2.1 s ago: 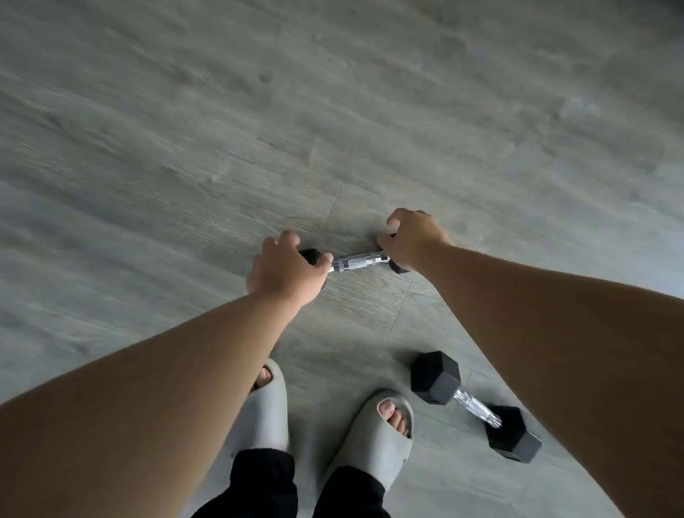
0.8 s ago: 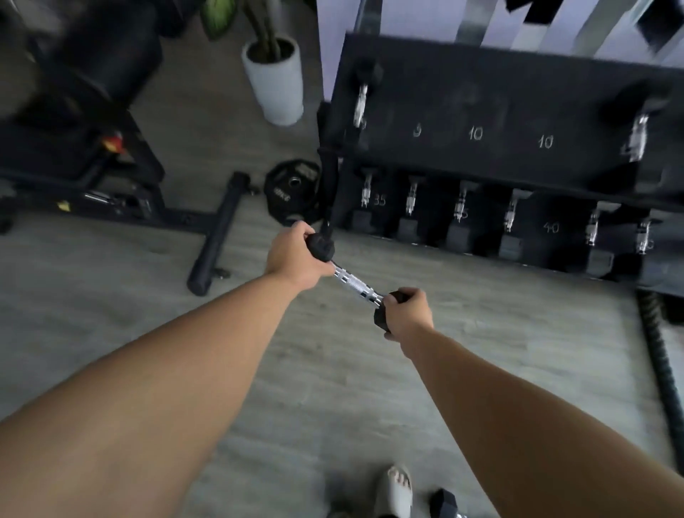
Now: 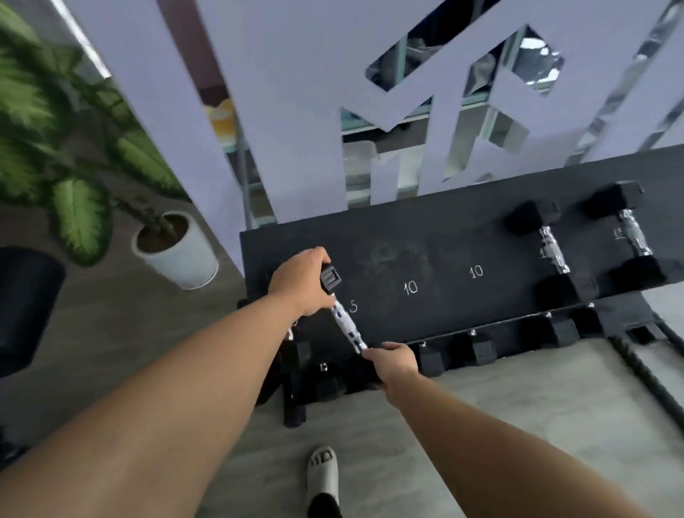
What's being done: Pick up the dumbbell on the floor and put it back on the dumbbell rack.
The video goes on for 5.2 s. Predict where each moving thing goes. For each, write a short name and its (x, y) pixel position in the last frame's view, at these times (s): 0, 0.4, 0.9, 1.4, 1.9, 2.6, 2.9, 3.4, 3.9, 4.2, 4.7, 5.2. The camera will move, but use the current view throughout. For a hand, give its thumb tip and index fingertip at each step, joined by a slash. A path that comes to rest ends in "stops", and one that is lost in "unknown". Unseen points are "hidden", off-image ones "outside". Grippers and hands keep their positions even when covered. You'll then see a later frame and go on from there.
small black hex dumbbell: (348, 326) (348, 299) stops
medium black hex dumbbell: (289, 331) (289, 331) (289, 331) (289, 331) (289, 331) (289, 319) (289, 318) (332, 287) (415, 277) (441, 279) (473, 287) (479, 281)
left hand: (332, 300)/(329, 264) (338, 274)/(343, 247) (343, 278)/(350, 258) (336, 270)/(336, 253) (300, 281)/(300, 264) (278, 293)/(291, 263) (275, 292)/(287, 264) (317, 254)/(331, 222) (407, 245)/(417, 217) (441, 244)/(448, 218) (476, 249)/(481, 224) (475, 233)/(477, 221)
right hand: (361, 348)/(379, 344) (352, 321)/(370, 326) (360, 330)/(373, 332) (358, 319)/(366, 319) (319, 335)/(330, 334) (288, 337)/(312, 352) (289, 337)/(314, 350) (332, 303)/(356, 318) (425, 289)/(446, 305) (460, 286)/(478, 300) (495, 291)/(514, 303) (518, 285)/(535, 295)

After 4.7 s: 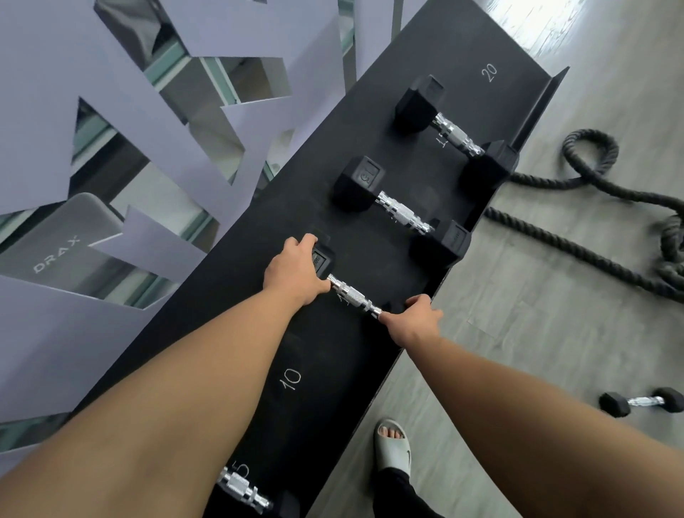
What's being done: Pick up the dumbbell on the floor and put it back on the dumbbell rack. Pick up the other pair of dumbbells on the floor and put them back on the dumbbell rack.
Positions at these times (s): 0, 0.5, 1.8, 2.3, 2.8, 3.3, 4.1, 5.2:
medium black hex dumbbell: (647, 502) (647, 502) (647, 502) (647, 502) (647, 502) (647, 502) (647, 502) outside
left hand: (328, 282)/(312, 243) (313, 287)/(303, 263) outside outside outside outside outside outside
right hand: (382, 313)/(407, 307) (402, 303)/(423, 293) outside outside outside outside outside (669, 513)/(661, 481)

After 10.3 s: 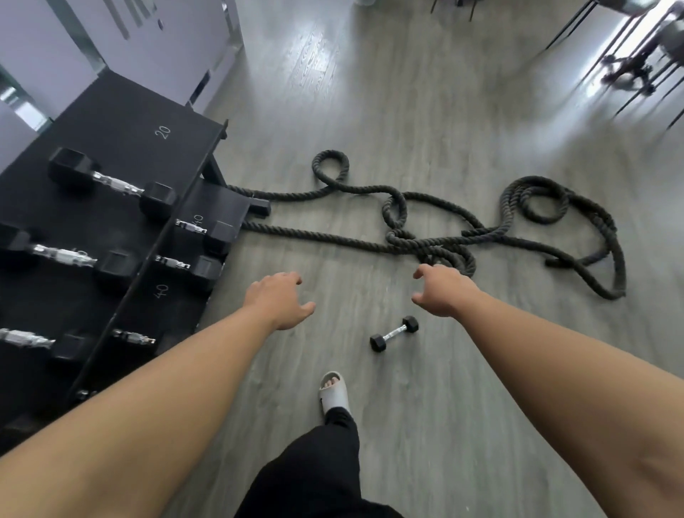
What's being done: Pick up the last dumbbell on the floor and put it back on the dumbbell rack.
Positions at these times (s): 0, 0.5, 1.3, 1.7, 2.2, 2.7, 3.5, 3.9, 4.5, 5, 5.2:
small black hex dumbbell: (394, 333) (394, 333) (394, 333) (394, 332) (381, 327) (324, 281) (184, 328) outside outside outside outside
left hand: (316, 300)/(300, 279) (363, 265)/(348, 252) (386, 320)/(370, 319) (389, 340)/(369, 337) (370, 335)/(356, 333) (308, 291)/(288, 285) (158, 369)/(96, 380) outside outside outside outside
right hand: (414, 293)/(417, 274) (444, 254)/(446, 242) (410, 300)/(408, 294) (402, 327)/(404, 318) (390, 321)/(393, 316) (341, 273)/(346, 266) (211, 298)/(209, 272) (7, 483)/(30, 412) outside outside outside

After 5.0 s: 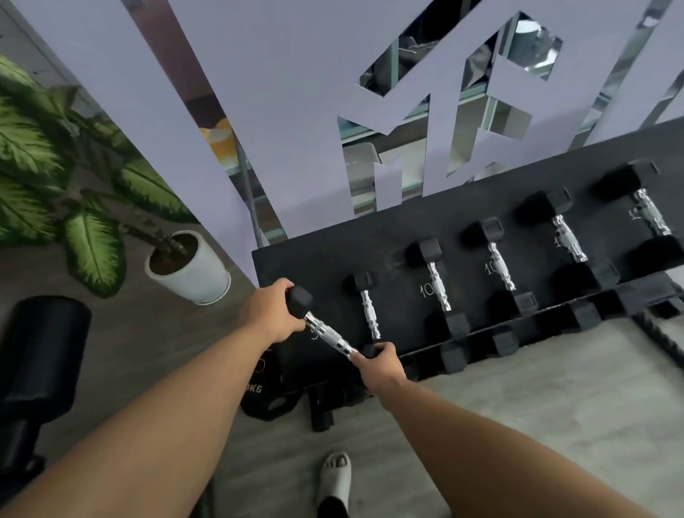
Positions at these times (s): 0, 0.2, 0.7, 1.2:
small black hex dumbbell: (330, 335) (311, 330) stops
left hand: (304, 325)/(294, 289) (289, 314)/(289, 281) (296, 310)/(305, 282) (297, 309)/(302, 286)
right hand: (347, 350)/(369, 350) (322, 348)/(349, 355) (311, 353)/(331, 374) (319, 349)/(333, 352)

